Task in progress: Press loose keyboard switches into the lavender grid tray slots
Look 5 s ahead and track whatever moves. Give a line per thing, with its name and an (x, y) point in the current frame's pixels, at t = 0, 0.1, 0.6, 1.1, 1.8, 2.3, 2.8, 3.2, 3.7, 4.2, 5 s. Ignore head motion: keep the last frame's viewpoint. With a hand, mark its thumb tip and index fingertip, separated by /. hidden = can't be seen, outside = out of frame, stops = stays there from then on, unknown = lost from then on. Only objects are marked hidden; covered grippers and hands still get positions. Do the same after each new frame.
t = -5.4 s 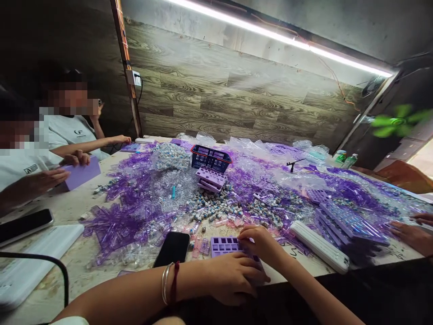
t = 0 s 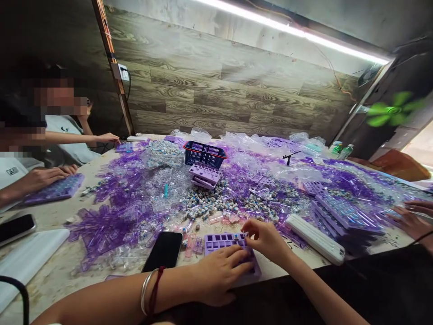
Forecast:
small keyboard switch: (244, 235) (243, 235) (237, 236) (236, 236) (236, 236) (236, 237) (235, 238) hidden hidden hidden hidden
right hand: (248, 238)/(243, 234) (247, 236)/(241, 233) (241, 236)/(234, 233) (240, 237)/(234, 235) (242, 239)/(237, 239) (241, 240)/(236, 240) (239, 240)/(233, 238) (241, 225)/(236, 226) (240, 208)/(233, 210) (240, 209)/(234, 208) (240, 212)/(234, 211)

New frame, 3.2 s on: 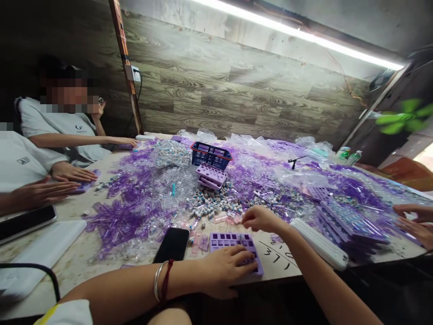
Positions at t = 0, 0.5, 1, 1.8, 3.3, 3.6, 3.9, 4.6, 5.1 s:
small keyboard switch: hidden hidden hidden (240, 210) (237, 231) (233, 235) (233, 236) (234, 236) hidden
right hand: (245, 225)/(240, 226) (244, 209)/(237, 210) (245, 209)/(238, 209) (244, 212)/(238, 212) (241, 235)/(239, 233) (236, 235)/(232, 234) (235, 236)/(232, 237) (235, 234)/(233, 237) (238, 225)/(234, 222)

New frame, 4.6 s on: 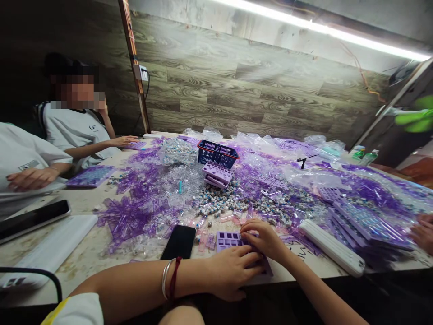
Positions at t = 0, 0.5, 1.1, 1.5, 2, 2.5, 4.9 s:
right hand: (243, 233)/(240, 236) (245, 224)/(241, 221) (246, 210)/(238, 210) (241, 210)/(235, 210) (241, 221)/(240, 219) (249, 214)/(244, 213) (210, 195)/(208, 192)

